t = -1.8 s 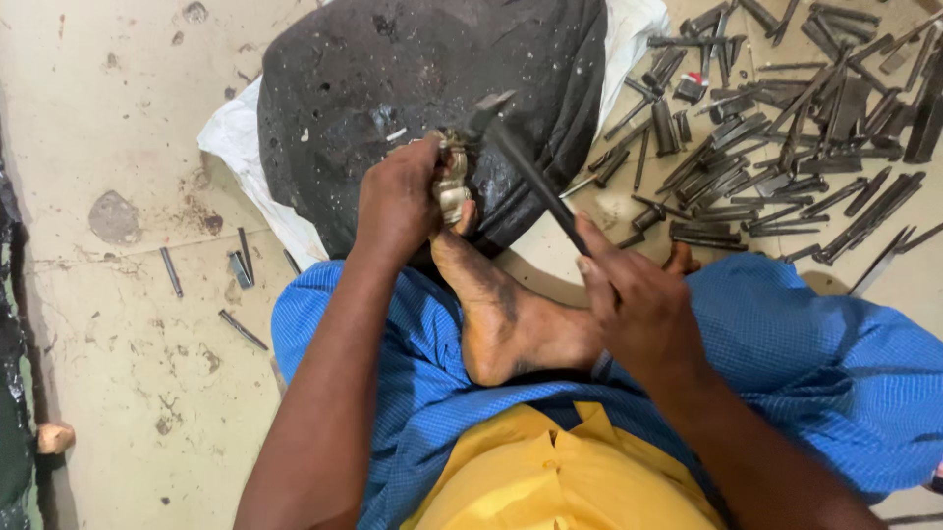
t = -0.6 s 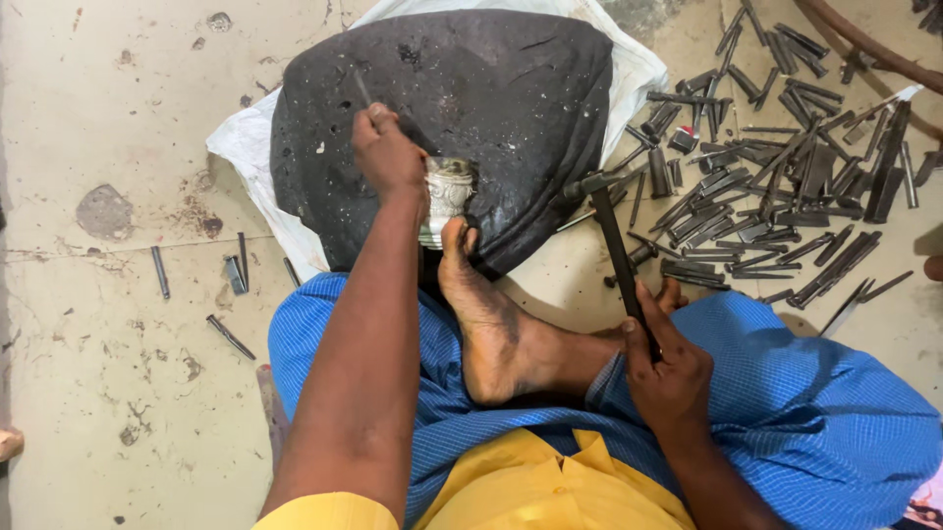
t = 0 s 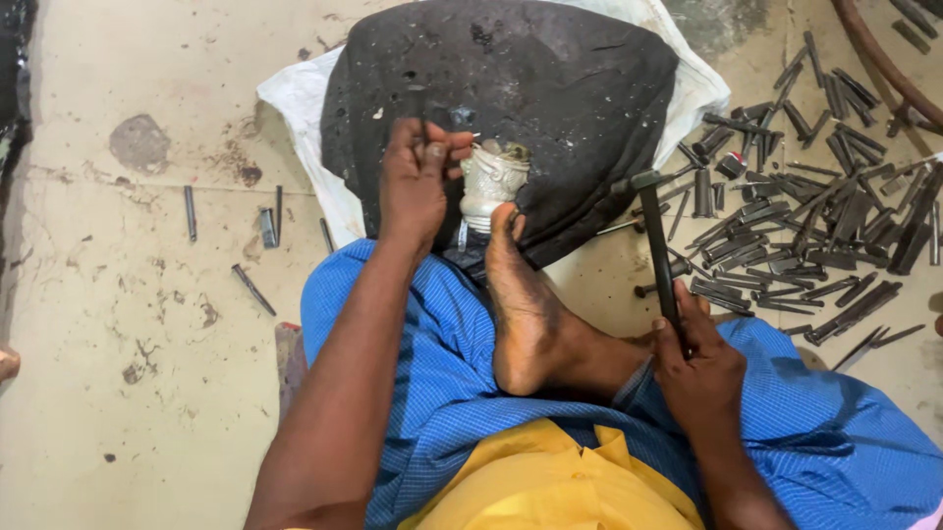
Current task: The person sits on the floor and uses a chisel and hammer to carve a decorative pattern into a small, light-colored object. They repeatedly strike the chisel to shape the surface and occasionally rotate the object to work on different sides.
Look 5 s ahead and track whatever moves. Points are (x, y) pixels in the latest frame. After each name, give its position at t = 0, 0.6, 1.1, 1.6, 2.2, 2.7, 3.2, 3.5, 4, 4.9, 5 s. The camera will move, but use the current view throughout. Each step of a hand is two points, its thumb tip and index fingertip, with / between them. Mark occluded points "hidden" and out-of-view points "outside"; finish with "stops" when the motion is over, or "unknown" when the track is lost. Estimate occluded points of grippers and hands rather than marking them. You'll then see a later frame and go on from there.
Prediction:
black-handled hammer: (660, 253) (653, 227) (648, 204) (574, 181) (628, 146) (625, 182) (627, 190) (579, 210) (664, 198) (661, 182) (671, 179)
thin steel chisel: (421, 124) (467, 149) (480, 152) (477, 153) (478, 151) (481, 158) (488, 161) (493, 163) (479, 160) (486, 165) (486, 165)
left hand: (438, 137)/(442, 136) (483, 167)/(474, 165) (493, 168)/(471, 163) (490, 169)/(469, 162) (493, 170)/(468, 167) (495, 167)/(482, 165) (482, 177)/(482, 166) (487, 181)/(490, 153) (493, 172)/(474, 157) (492, 176)/(478, 174) (489, 175)/(478, 172)
right hand: (659, 318)/(679, 281) (659, 316)/(681, 263) (660, 299)/(680, 238) (624, 272)/(619, 210) (644, 249)/(629, 243) (653, 277)/(666, 222) (654, 289)/(673, 232) (616, 297)/(605, 267) (674, 289)/(699, 239) (677, 282)/(704, 232) (686, 285)/(718, 242)

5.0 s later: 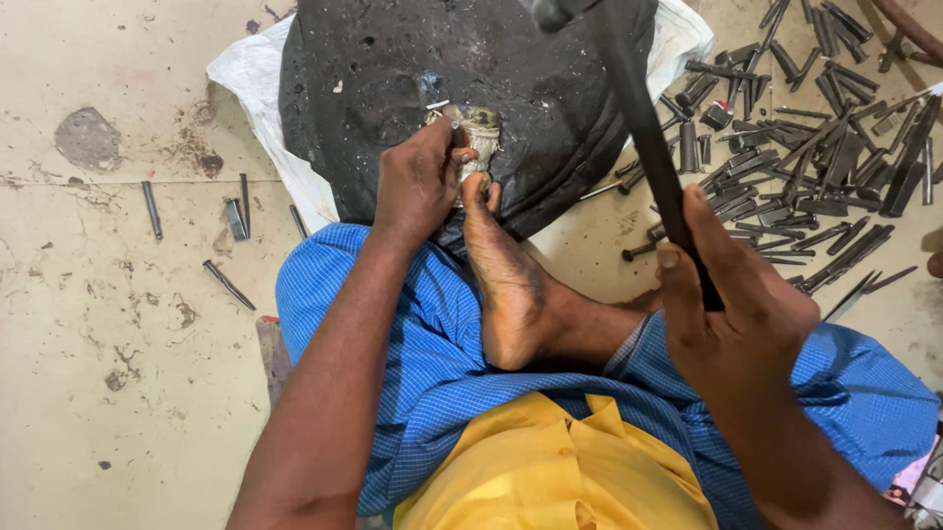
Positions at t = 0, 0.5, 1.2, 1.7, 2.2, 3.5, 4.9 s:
black-handled hammer: (648, 135) (650, 160) (668, 165) (635, 217) (641, 233) (642, 236) (619, 244)
thin steel chisel: (455, 135) (449, 130) (475, 142) (427, 132) (413, 68) (449, 132) (463, 165)
left hand: (460, 146)/(447, 144) (465, 139)/(456, 133) (465, 131)/(467, 141) (450, 124)/(440, 117) (426, 67)/(420, 71) (461, 143)/(457, 136) (455, 171)/(468, 148)
right hand: (670, 249)/(701, 201) (665, 258)/(690, 210) (673, 271)/(707, 223) (641, 290)/(663, 252) (641, 303)/(654, 270) (641, 307)/(659, 272) (628, 309)/(644, 275)

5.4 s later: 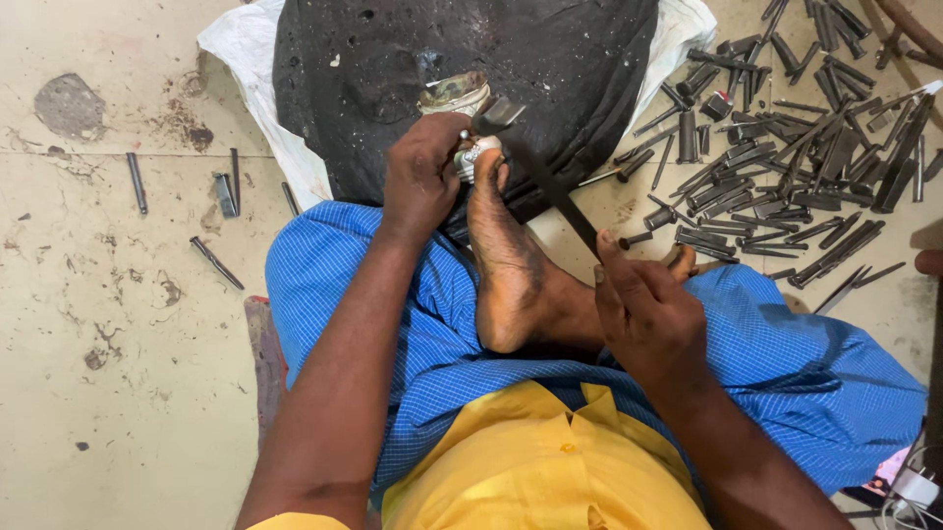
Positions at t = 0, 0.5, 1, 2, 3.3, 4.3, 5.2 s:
black-handled hammer: (560, 199) (546, 207) (640, 194) (669, 199) (641, 173) (590, 174) (625, 219)
thin steel chisel: (464, 143) (464, 142) (461, 125) (453, 111) (476, 102) (477, 101) (403, 51)
left hand: (468, 143)/(465, 120) (460, 149)/(470, 119) (465, 137)/(469, 121) (459, 118)/(464, 101) (477, 114)/(484, 84) (482, 116)/(478, 102) (401, 29)/(418, 43)
right hand: (601, 271)/(601, 231) (597, 284)/(592, 249) (647, 276)/(671, 238) (651, 285)/(686, 246) (651, 264)/(674, 226) (616, 253)/(624, 212) (628, 286)/(645, 250)

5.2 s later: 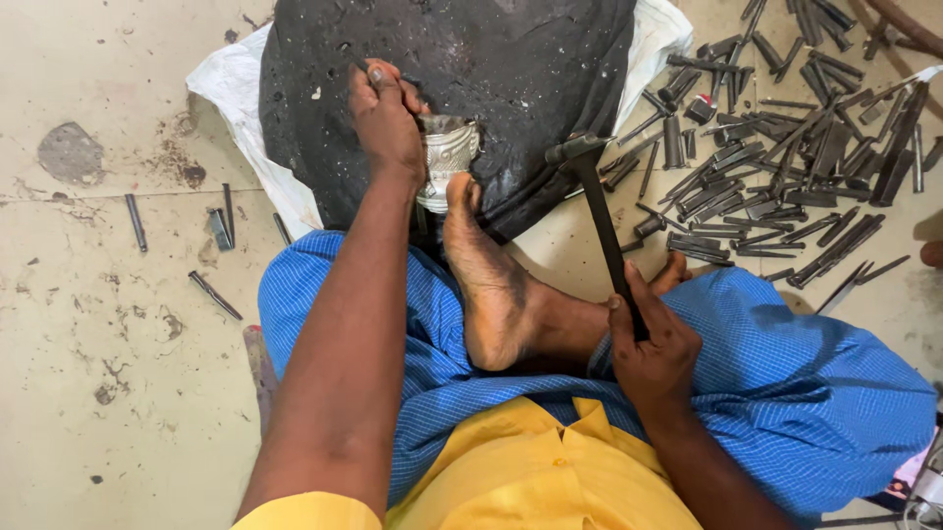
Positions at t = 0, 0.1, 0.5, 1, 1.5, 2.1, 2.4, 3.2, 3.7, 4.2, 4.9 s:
black-handled hammer: (607, 233) (608, 232) (603, 236) (612, 234) (540, 187) (559, 178) (590, 179) (653, 170) (586, 194) (608, 177) (546, 159)
thin steel chisel: (379, 81) (368, 84) (346, 104) (398, 148) (407, 150) (395, 145) (426, 140) (432, 139) (425, 137) (435, 134) (435, 135)
left hand: (375, 60)/(393, 73) (360, 65)/(377, 70) (348, 96)/(355, 87) (416, 154)/(411, 145) (410, 161)/(413, 149) (404, 147)/(402, 136) (428, 155)/(422, 127) (445, 156)/(429, 131) (434, 145)/(424, 125) (438, 147)/(429, 134) (440, 145)/(429, 132)
right hand: (615, 300)/(629, 264) (617, 299)/(630, 264) (615, 301)/(627, 267) (624, 303)/(636, 268) (593, 271)/(593, 226) (606, 259)/(602, 209) (623, 274)/(635, 229) (635, 286)/(673, 244) (603, 288)/(624, 247) (620, 275)/(647, 227) (589, 265)/(576, 249)

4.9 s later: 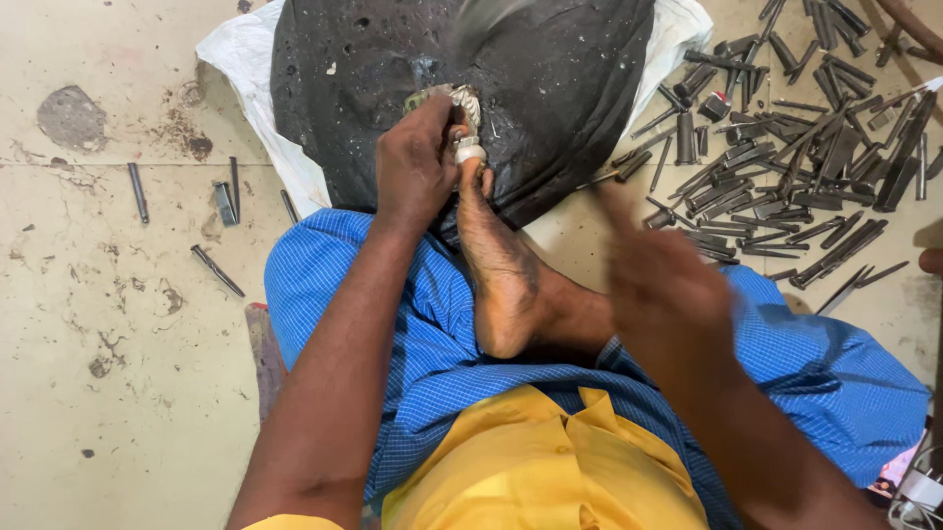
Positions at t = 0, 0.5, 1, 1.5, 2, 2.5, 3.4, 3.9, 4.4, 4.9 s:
black-handled hammer: (575, 140) (643, 159) (657, 148) (603, 171) (619, 223) (611, 216) (608, 214) (545, 146) (564, 97) (620, 142)
thin steel chisel: (455, 115) (469, 106) (473, 107) (452, 99) (380, 59) (360, 71) (426, 107) (429, 109) (430, 110) (448, 105)
left hand: (459, 126)/(449, 111) (473, 132)/(470, 101) (476, 130)/(468, 115) (460, 128)/(456, 108) (390, 55)/(400, 60) (367, 59)/(380, 59) (448, 114)/(434, 115) (446, 120)/(432, 117) (442, 122)/(433, 106) (457, 127)/(445, 110)
right hand: (611, 250)/(601, 232) (651, 256)/(678, 208) (662, 246)/(694, 199) (624, 261)/(638, 219) (628, 295)/(641, 257) (619, 287)/(633, 249) (618, 280)/(632, 242) (595, 243)/(592, 176) (612, 224)/(633, 160) (641, 245)/(666, 193)

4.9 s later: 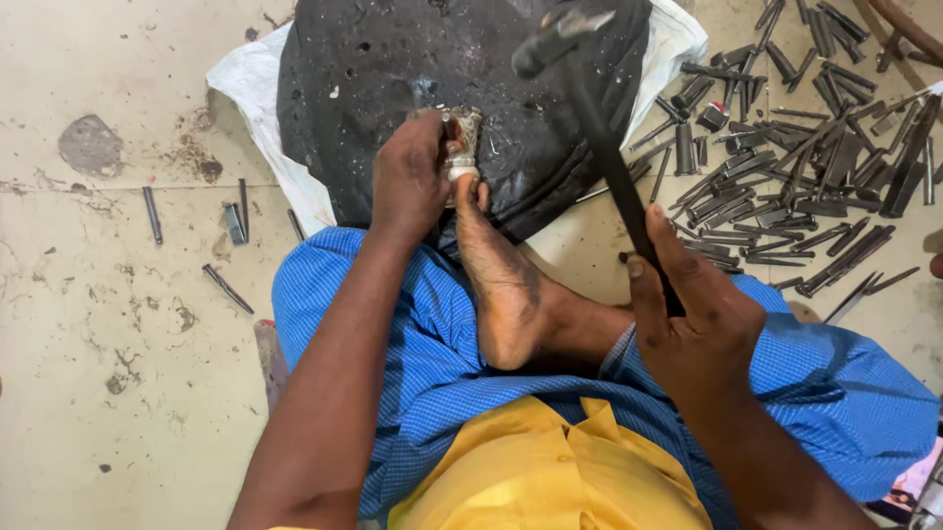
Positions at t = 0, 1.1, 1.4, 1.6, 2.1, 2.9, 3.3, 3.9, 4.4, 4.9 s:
black-handled hammer: (611, 162) (589, 194) (658, 158) (659, 151) (755, 142) (610, 193) (569, 196) (610, 200) (636, 167) (599, 182)
thin steel chisel: (446, 127) (446, 123) (449, 128) (455, 131) (456, 130) (476, 128) (481, 136) (451, 115) (447, 131) (397, 109)
left hand: (455, 147)/(443, 131) (453, 144)/(439, 134) (451, 145)/(442, 139) (460, 155)/(446, 141) (460, 149)/(448, 137) (468, 169)/(469, 138) (467, 163)/(477, 129) (446, 140)/(457, 117) (456, 151)/(448, 138) (416, 111)/(418, 109)
right hand: (635, 262)/(658, 211) (612, 272)/(623, 225) (664, 257)/(693, 206) (664, 252)/(695, 207) (680, 254)/(732, 196) (621, 276)/(635, 236) (598, 278)/(607, 233) (617, 285)/(636, 244) (643, 270)/(668, 224) (620, 274)/(635, 233)

